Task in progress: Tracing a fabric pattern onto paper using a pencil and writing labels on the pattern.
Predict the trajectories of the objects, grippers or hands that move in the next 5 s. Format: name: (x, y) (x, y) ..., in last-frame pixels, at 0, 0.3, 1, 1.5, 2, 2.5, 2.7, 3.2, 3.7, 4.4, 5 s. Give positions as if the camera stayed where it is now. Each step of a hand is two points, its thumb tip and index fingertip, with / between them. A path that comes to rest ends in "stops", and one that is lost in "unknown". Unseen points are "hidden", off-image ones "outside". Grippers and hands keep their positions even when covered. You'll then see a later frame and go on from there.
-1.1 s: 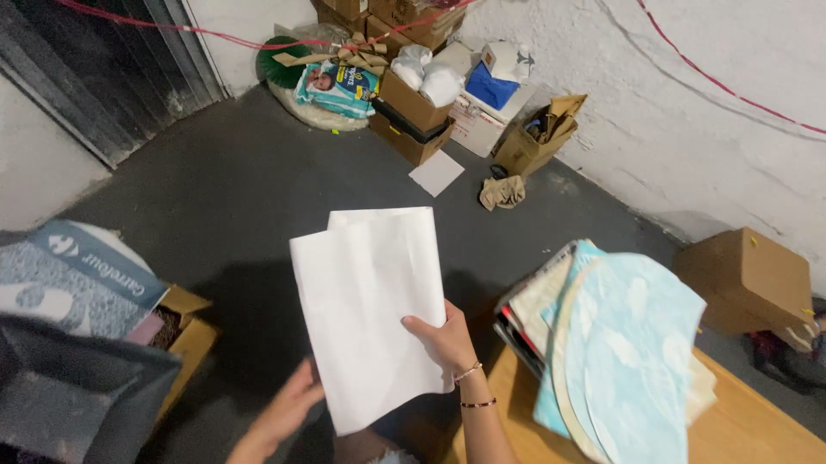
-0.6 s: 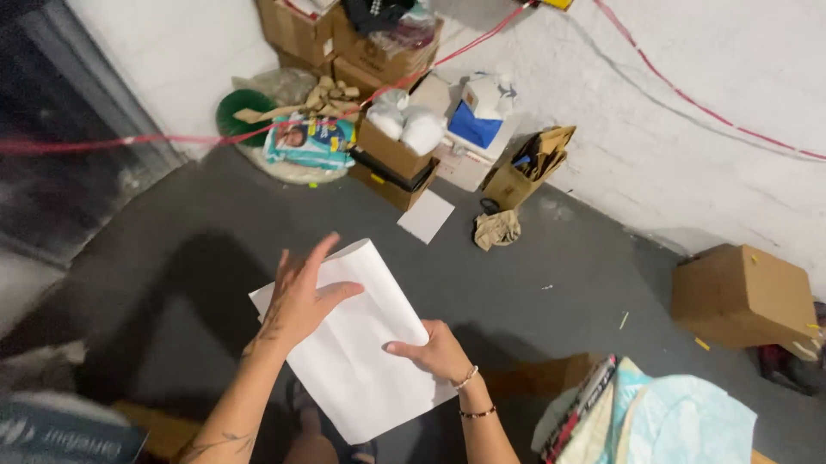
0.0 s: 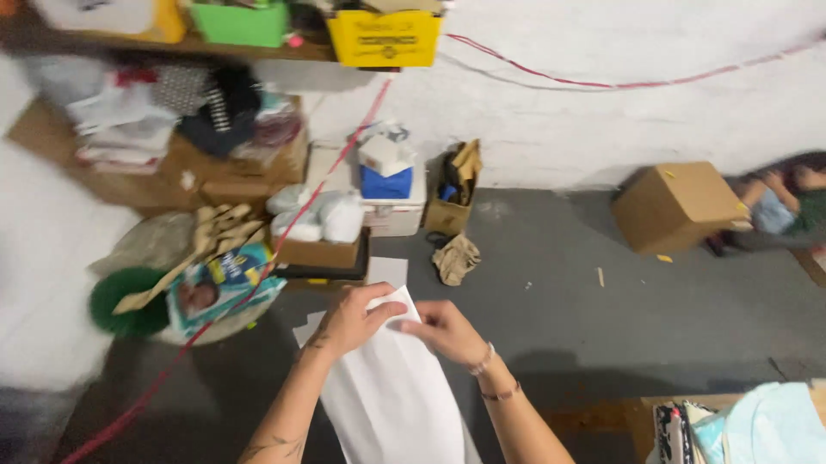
folded white pattern paper: (387, 384) (409, 272) (437, 72) (611, 28) outside (406, 0) outside hidden hidden hidden hidden
light blue leaf-print curved fabric pieces: (777, 430) (777, 430) (777, 430) (777, 430) (777, 430) (777, 430) (777, 430) (777, 430) (777, 430) (777, 430) outside
left hand: (405, 303)/(395, 297) (431, 199)/(429, 206) outside outside outside outside outside (549, 204)/(566, 213) outside outside outside
right hand: (402, 327)/(414, 334) (417, 222)/(442, 236) (483, 100)/(474, 100) (507, 58)/(517, 39) outside outside outside (509, 347)/(519, 346) outside outside outside

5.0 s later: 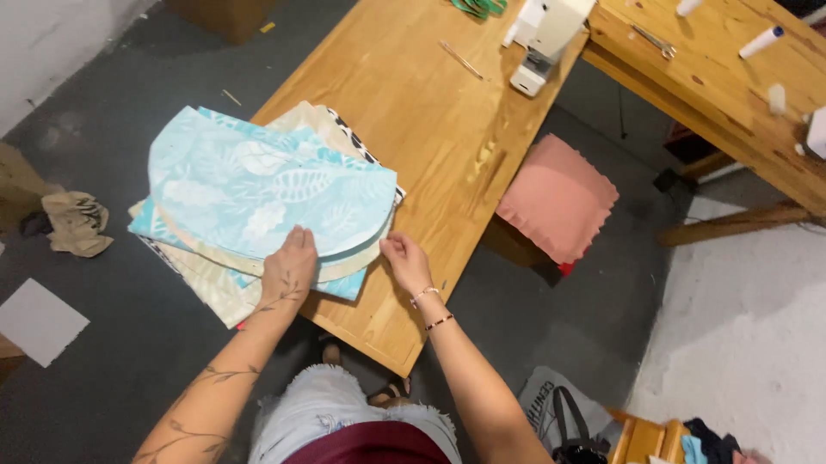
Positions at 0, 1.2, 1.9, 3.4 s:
light blue leaf-print curved fabric pieces: (268, 188) (275, 203) (281, 207) (307, 214)
left hand: (305, 253)/(306, 233) (287, 295)/(290, 242) (181, 179)/(151, 170) (245, 207)/(241, 199)
right hand: (380, 244)/(387, 237) (366, 246)/(375, 234) (350, 244)/(359, 230) (367, 239)/(389, 227)

